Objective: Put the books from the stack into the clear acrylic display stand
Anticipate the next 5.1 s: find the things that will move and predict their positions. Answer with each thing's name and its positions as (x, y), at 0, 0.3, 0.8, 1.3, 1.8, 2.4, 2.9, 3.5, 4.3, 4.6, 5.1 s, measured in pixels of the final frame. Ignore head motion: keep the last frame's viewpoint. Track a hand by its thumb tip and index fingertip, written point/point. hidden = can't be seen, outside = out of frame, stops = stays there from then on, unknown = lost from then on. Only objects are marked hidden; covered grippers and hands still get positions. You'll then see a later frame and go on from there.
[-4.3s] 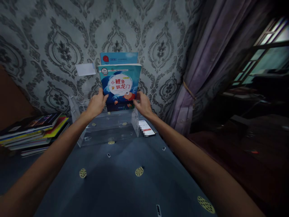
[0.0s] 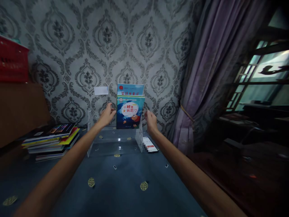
dark glossy military book: (52, 130) (52, 130) (52, 130) (52, 130) (51, 131) (52, 132) (53, 137) (53, 171) (98, 185) (107, 190) (108, 191)
left hand: (115, 111)/(113, 104) (110, 130)/(111, 126) (102, 145)/(104, 143) (81, 139)/(84, 136) (71, 132)/(66, 129) (66, 135)/(65, 134) (58, 146)/(64, 140) (61, 179)/(66, 178) (109, 207)/(109, 200) (124, 209)/(121, 198) (100, 172)/(101, 170)

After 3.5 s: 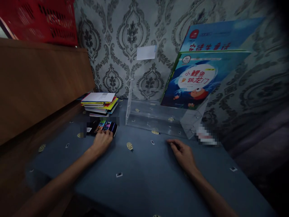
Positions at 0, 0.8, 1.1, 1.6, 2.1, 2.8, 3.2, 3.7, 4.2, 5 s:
dark glossy military book: (101, 128) (138, 153) (147, 160) (149, 159) (151, 161) (154, 163) (154, 161) (156, 160) (149, 159) (145, 155)
left hand: (107, 136)/(110, 136) (149, 175)/(148, 169) (165, 185)/(160, 173) (139, 142)/(139, 141) (134, 142)/(139, 140) (147, 156)/(150, 151) (146, 187)/(162, 160) (145, 175)/(159, 170) (141, 155)/(150, 154) (144, 154)/(150, 152)
right hand: (170, 143)/(165, 142) (160, 147)/(155, 144) (156, 150)/(151, 146) (154, 151)/(148, 146) (147, 156)/(144, 145) (158, 159)/(153, 147) (159, 158)/(154, 148) (164, 152)/(161, 151) (160, 157)/(160, 164) (151, 144)/(146, 139)

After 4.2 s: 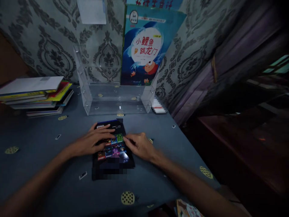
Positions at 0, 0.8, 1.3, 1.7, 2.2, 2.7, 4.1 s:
dark glossy military book: (112, 146) (110, 144) (109, 145) (94, 147) (94, 144) (97, 143) (97, 143)
left hand: (106, 143)/(116, 138) (110, 141)/(116, 136) (107, 135)/(108, 126) (101, 132)/(109, 127) (118, 147)/(113, 138) (118, 144)/(115, 139) (118, 144)/(116, 140)
right hand: (124, 138)/(125, 144) (116, 128)/(111, 124) (116, 128)/(113, 124) (122, 123)/(117, 121) (123, 127)/(118, 125) (126, 130)/(120, 128) (127, 131)/(121, 128)

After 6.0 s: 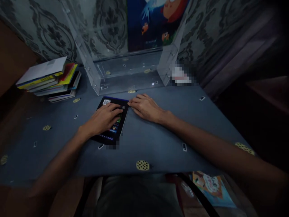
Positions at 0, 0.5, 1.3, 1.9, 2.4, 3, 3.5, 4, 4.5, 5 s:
left hand: (119, 117)/(124, 111) (116, 143)/(121, 124) (118, 139)/(123, 134) stops
right hand: (131, 107)/(127, 106) (128, 107)/(123, 102) (133, 131)/(124, 129) (129, 137)/(126, 137) (129, 136)/(125, 137) (130, 138)/(126, 138) (130, 143)/(129, 142) (129, 146)/(127, 143) (123, 111)/(119, 107) (120, 123)/(118, 105)

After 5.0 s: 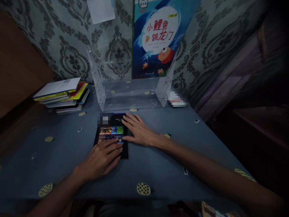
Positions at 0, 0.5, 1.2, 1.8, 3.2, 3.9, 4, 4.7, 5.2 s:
dark glossy military book: (112, 134) (112, 135) (110, 134) (109, 135) (119, 134) stops
left hand: (118, 154)/(124, 150) (103, 132)/(102, 126) (94, 129)/(98, 121) (99, 134)/(102, 126) (111, 119)/(112, 119) (120, 117)/(126, 114) stops
right hand: (122, 138)/(121, 122) (123, 163)/(118, 132) (124, 164)/(120, 133) (125, 164)/(116, 136) (136, 125)/(137, 122) (133, 117)/(123, 111) (135, 118)/(125, 113) (149, 126)/(141, 125) (136, 148)/(127, 148)

